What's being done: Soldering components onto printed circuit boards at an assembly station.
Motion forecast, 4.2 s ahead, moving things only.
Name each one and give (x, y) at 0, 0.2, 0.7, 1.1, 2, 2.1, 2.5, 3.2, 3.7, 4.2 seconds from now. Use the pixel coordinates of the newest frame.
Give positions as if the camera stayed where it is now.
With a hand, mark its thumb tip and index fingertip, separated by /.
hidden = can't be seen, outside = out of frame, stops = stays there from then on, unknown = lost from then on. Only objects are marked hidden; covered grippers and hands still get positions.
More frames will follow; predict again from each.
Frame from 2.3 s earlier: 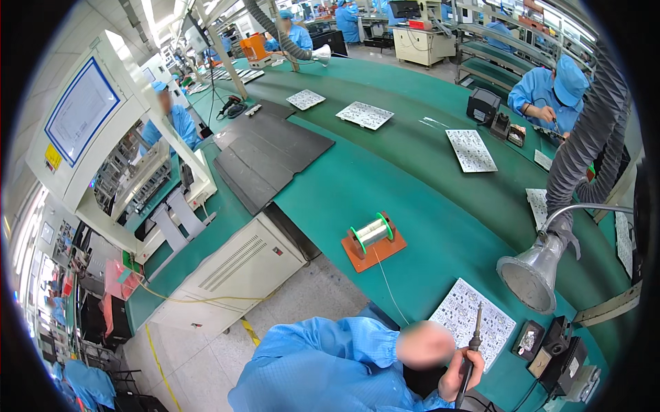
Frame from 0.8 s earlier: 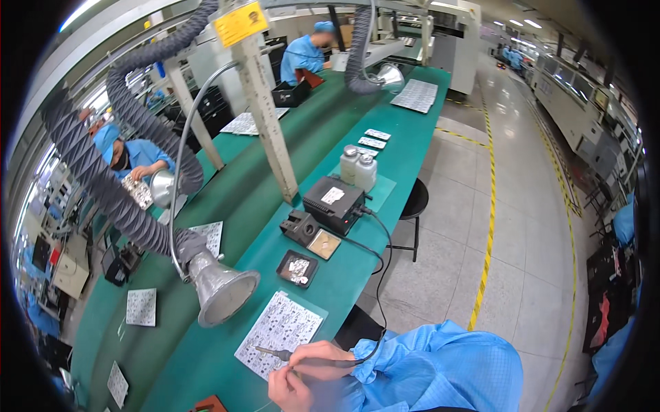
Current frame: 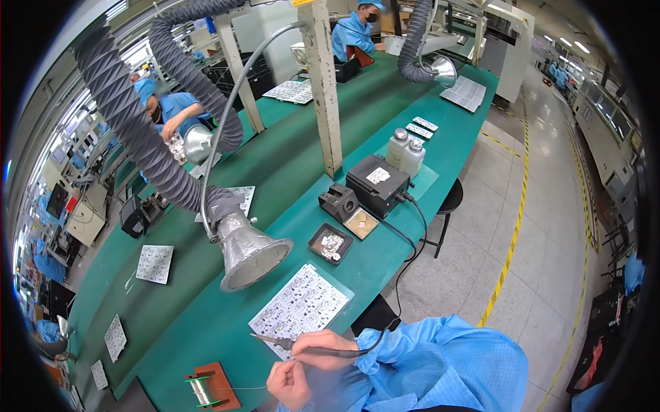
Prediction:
soldering iron: (296, 346) (297, 340) (298, 349) (295, 349) (300, 336) (301, 333) (302, 333) (308, 342) (316, 339) (320, 344)
solder wire: (251, 388) (238, 393) (255, 389) (257, 394) (262, 396) (262, 395) (260, 395) (256, 388) (265, 390) (264, 390)
left hand: (294, 366)/(295, 366) (220, 386)/(215, 381) (301, 366)/(302, 366) (295, 367)/(295, 362) (302, 359)/(301, 356) (300, 358)/(299, 354) (297, 354)/(295, 350) (310, 365)/(306, 362) (318, 365)/(314, 362) (324, 365)/(316, 364)
right hand: (301, 360)/(295, 353) (301, 359)/(294, 349) (305, 365)/(298, 355) (303, 364)/(296, 359) (309, 350)/(304, 343) (309, 348)/(304, 340) (309, 348)/(305, 340) (314, 355)/(310, 349) (323, 355)/(319, 347) (326, 361)/(324, 352)

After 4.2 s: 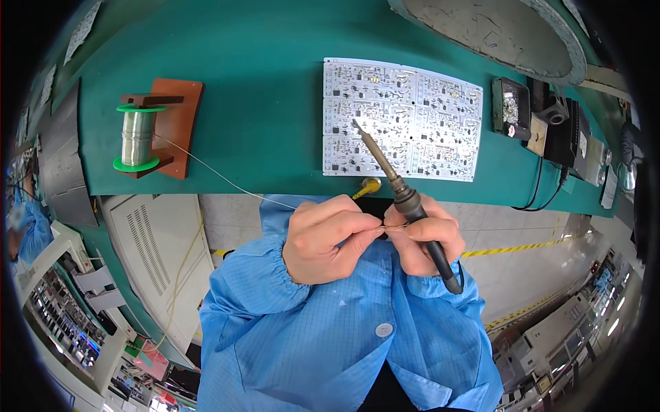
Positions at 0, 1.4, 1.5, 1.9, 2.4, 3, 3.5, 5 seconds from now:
soldering iron: (409, 204) (420, 202) (426, 204) (522, 175) (480, 191) (518, 173) (489, 165) (521, 167)
solder wire: (247, 192) (262, 183) (257, 181) (234, 182) (313, 182) (277, 161) (237, 182) (227, 191)
left hand: (375, 229)/(374, 224) (374, 223)/(385, 218) (371, 227)/(384, 221) (333, 195)/(340, 182) (414, 226)/(426, 221) (371, 174)/(368, 172) (310, 137)/(311, 136) (274, 127)/(287, 113)
right hand: (384, 228)/(410, 229) (388, 226)/(417, 230) (398, 224)/(428, 228) (509, 189)/(523, 170) (453, 222)/(487, 206) (504, 185)/(517, 170) (456, 183)/(484, 165) (515, 181)/(520, 158)

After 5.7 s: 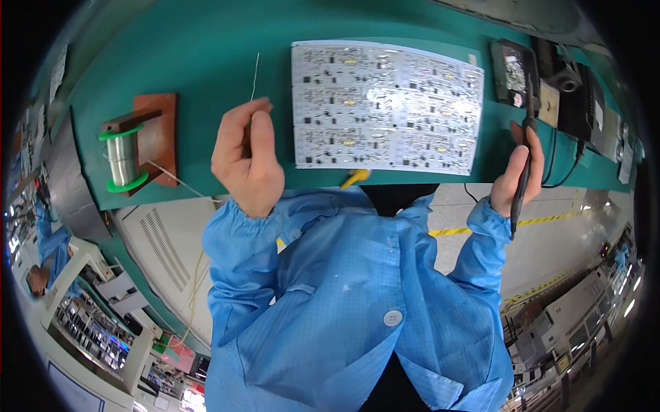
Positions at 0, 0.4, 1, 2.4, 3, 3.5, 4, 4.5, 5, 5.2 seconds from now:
soldering iron: (529, 132) (519, 117) (543, 153) (522, 175) (529, 159) (526, 161) (533, 161) (533, 163) (527, 167) (526, 161)
solder wire: (201, 195) (194, 186) (186, 227) (296, 283) (263, 394) outside (223, 381) (197, 358) (247, 374) (265, 378)
white circuit board panel: (390, 107) (390, 107) (391, 179) (418, 215) (451, 197) (452, 192) (446, 190) (428, 190) (435, 190) (424, 184)
left hand: (257, 119)/(266, 108) (279, 99)/(280, 88) (295, 168)/(248, 162) (329, 198)/(311, 178) (393, 173)/(411, 183) (377, 161)/(398, 164) (365, 156)/(361, 153) (329, 151)/(314, 139) (375, 188)/(355, 159) (360, 164)/(308, 143)
right hand: (523, 146)/(531, 127) (492, 130)/(519, 114) (493, 166)/(548, 152) (483, 175)/(506, 174) (495, 166)/(513, 160) (496, 161)/(515, 159) (499, 162)/(517, 156) (495, 162)/(516, 159) (493, 168)/(512, 168) (481, 165)/(518, 168)

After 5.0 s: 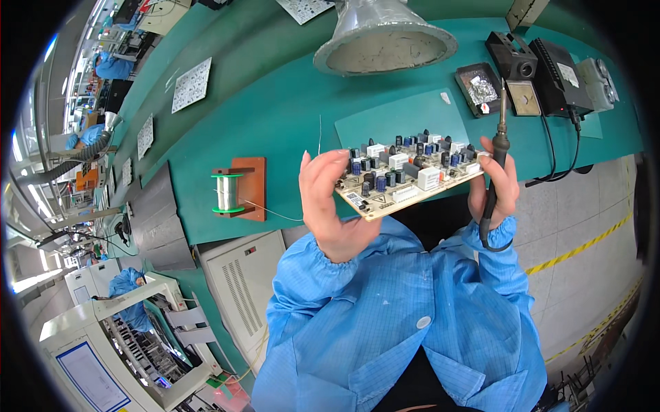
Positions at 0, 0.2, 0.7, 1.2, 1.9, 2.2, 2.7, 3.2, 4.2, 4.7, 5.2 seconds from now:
soldering iron: (500, 149) (495, 145) (483, 137) (485, 138) (485, 141) (491, 142) (481, 133) (482, 133) (484, 147) (492, 156) (468, 180)
solder wire: (287, 217) (280, 217) (312, 131) (315, 129) (324, 178) stops
white circuit board panel: (407, 175) (395, 172) (389, 182) (382, 183) (221, 84) (245, 45) (235, 54) stops
white circuit board panel: (305, 7) (305, 7) (305, 7) (305, 7) (305, 7) (305, 7) outside (224, 10) (236, 168) (297, 197) (386, 166)
left hand: (379, 188)/(347, 158) (368, 175)/(329, 157) (333, 166)/(300, 163) (338, 173)/(299, 158) (186, 103)/(181, 107) (229, 39)/(205, 51) (341, 25)/(330, 11) (305, 41)/(259, 21) (313, 157)/(297, 104) (340, 202)/(336, 147) (367, 226)/(389, 162)
right hand: (477, 164)/(484, 154) (468, 165)/(483, 150) (455, 165)/(473, 143) (453, 172)/(473, 151) (463, 168)/(475, 144) (473, 166)/(483, 143) (470, 158)/(475, 138) (467, 154)/(474, 137) (474, 142)/(478, 123) (480, 151)/(488, 129) (439, 207)/(453, 195)

